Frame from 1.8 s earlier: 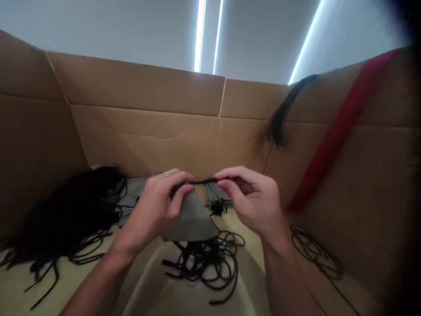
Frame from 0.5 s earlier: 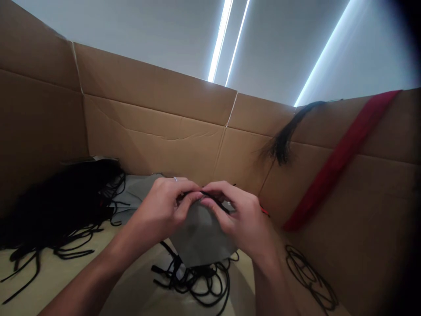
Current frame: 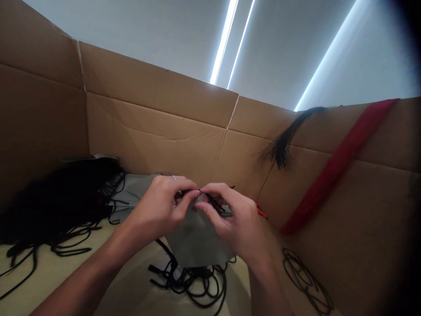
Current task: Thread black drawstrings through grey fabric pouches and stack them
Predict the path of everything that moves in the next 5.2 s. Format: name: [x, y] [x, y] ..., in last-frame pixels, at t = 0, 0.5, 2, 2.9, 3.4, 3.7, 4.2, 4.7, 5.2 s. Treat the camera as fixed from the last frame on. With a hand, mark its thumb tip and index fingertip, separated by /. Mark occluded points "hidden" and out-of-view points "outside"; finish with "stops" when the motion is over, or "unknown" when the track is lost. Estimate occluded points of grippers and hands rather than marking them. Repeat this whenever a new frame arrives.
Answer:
grey INTEX pouch with black drawstring: [197, 237] [196, 244] [182, 230] [198, 222] [202, 225] [203, 219] [202, 216] [199, 219] [200, 230]
left hand: [196, 191]/[201, 199] [198, 195]/[203, 200] [209, 196]/[207, 193] [215, 208]/[210, 198] [216, 209]/[208, 196] [215, 207]/[207, 196] [209, 196]/[203, 193] stops
right hand: [198, 203]/[200, 194] [226, 186]/[222, 191] [220, 196]/[211, 200] [219, 191]/[215, 197] [212, 195]/[201, 192] [211, 190]/[209, 190] [212, 197]/[201, 192] [210, 195]/[203, 195] [210, 196]/[206, 196]

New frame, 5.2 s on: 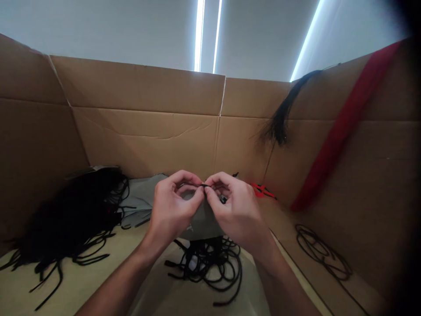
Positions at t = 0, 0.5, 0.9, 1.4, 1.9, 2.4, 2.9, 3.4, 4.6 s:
grey INTEX pouch with black drawstring: [202, 222] [208, 246] [209, 248] [205, 237] [206, 229] [208, 219] [203, 191] [209, 208] [202, 208]
left hand: [207, 190]/[202, 185] [210, 194]/[203, 185] [209, 201]/[201, 185] [211, 189]/[204, 185] [212, 184]/[206, 184] [202, 177]/[196, 182] [210, 183]/[211, 181] [201, 185]/[211, 190] [206, 186]/[211, 180]
right hand: [207, 187]/[203, 189] [204, 190]/[203, 192] [203, 192]/[205, 188] [203, 190]/[212, 179] [202, 187]/[213, 181] [208, 190]/[204, 193] [207, 180]/[201, 180] [213, 182]/[207, 175] [209, 181]/[213, 180]

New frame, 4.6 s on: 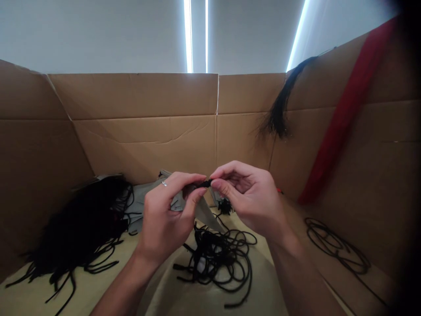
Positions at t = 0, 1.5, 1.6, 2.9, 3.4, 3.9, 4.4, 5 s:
grey INTEX pouch with black drawstring: [201, 211] [197, 222] [198, 222] [200, 224] [199, 226] [198, 221] [200, 232] [203, 258]
left hand: [203, 187]/[208, 182] [197, 187]/[201, 191] [196, 187]/[200, 191] [191, 185]/[196, 191] [193, 188]/[198, 194] [192, 185]/[197, 191] [196, 189]/[203, 196] [202, 193]/[202, 202]
right hand: [205, 182]/[210, 181] [211, 183]/[212, 186] [211, 183]/[212, 186] [201, 190]/[201, 186] [212, 176]/[213, 192] [222, 169]/[214, 169] [202, 195]/[203, 196] [203, 206]/[201, 199]

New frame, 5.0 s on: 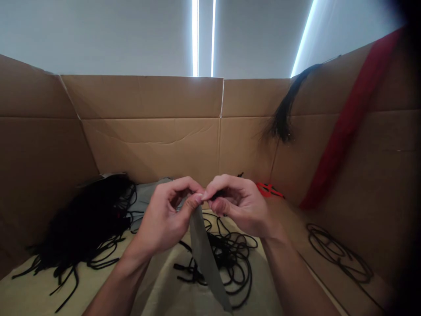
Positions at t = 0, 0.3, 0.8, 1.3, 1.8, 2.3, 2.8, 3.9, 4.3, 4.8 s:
grey INTEX pouch with black drawstring: [206, 256] [202, 262] [202, 256] [199, 264] [201, 259] [203, 242] [199, 249] [198, 242] [204, 220] [203, 216]
left hand: [206, 194]/[205, 202] [208, 198]/[207, 205] [210, 199]/[207, 205] [207, 195]/[201, 203] [206, 197]/[204, 206] [216, 206]/[211, 215] [207, 199]/[203, 206] [187, 196]/[189, 205] [206, 192]/[217, 175] [201, 190]/[213, 185]
right hand: [207, 206]/[205, 200] [202, 205]/[209, 197] [214, 198]/[214, 198] [212, 192]/[213, 187] [207, 213]/[212, 191] [215, 213]/[218, 205] [219, 203]/[212, 177] [212, 201]/[212, 208] [206, 190]/[196, 188] [207, 191]/[208, 183]

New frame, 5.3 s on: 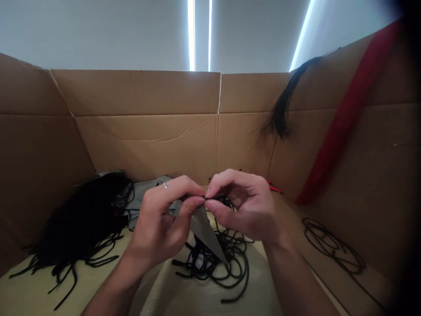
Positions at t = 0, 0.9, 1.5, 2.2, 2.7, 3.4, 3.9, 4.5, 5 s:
grey INTEX pouch with black drawstring: hidden hidden hidden [184, 174] [174, 187] [237, 187] [232, 187] stops
left hand: [201, 195]/[207, 202] [208, 190]/[212, 196] [204, 186]/[206, 191] [166, 167]/[165, 172] [177, 165]/[179, 175] [186, 193]/[182, 198] unknown
right hand: [205, 205]/[210, 199] [209, 185]/[212, 174] [208, 186]/[210, 175] [224, 162]/[228, 157] [190, 191]/[176, 184] [226, 186]/[227, 180] [218, 195]/[218, 189] [185, 221]/[188, 219] [179, 254]/[181, 245]

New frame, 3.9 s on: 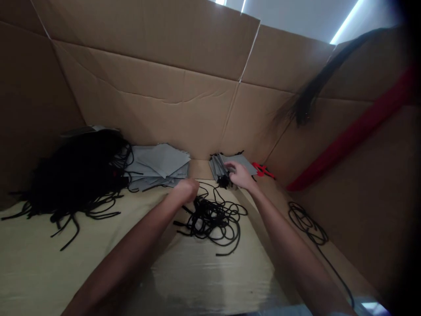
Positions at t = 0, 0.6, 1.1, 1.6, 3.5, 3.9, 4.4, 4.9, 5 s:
grey INTEX pouch: [163, 160] [163, 160] [167, 157] [168, 151] [104, 86] hidden hidden hidden hidden
black drawstring: hidden hidden hidden hidden [152, 174] [211, 198] [207, 204] [208, 202] [207, 200]
metal threading needle: hidden hidden hidden hidden [245, 166] [252, 143] [252, 144] [237, 155] [236, 157]
right hand: [221, 171]/[221, 165] [188, 190]/[190, 189] [178, 216]/[179, 210] [181, 202]/[188, 202] [245, 167]/[241, 175] [275, 151]/[257, 147] [274, 158]/[254, 156] [266, 168]/[249, 171] [262, 169]/[248, 175]

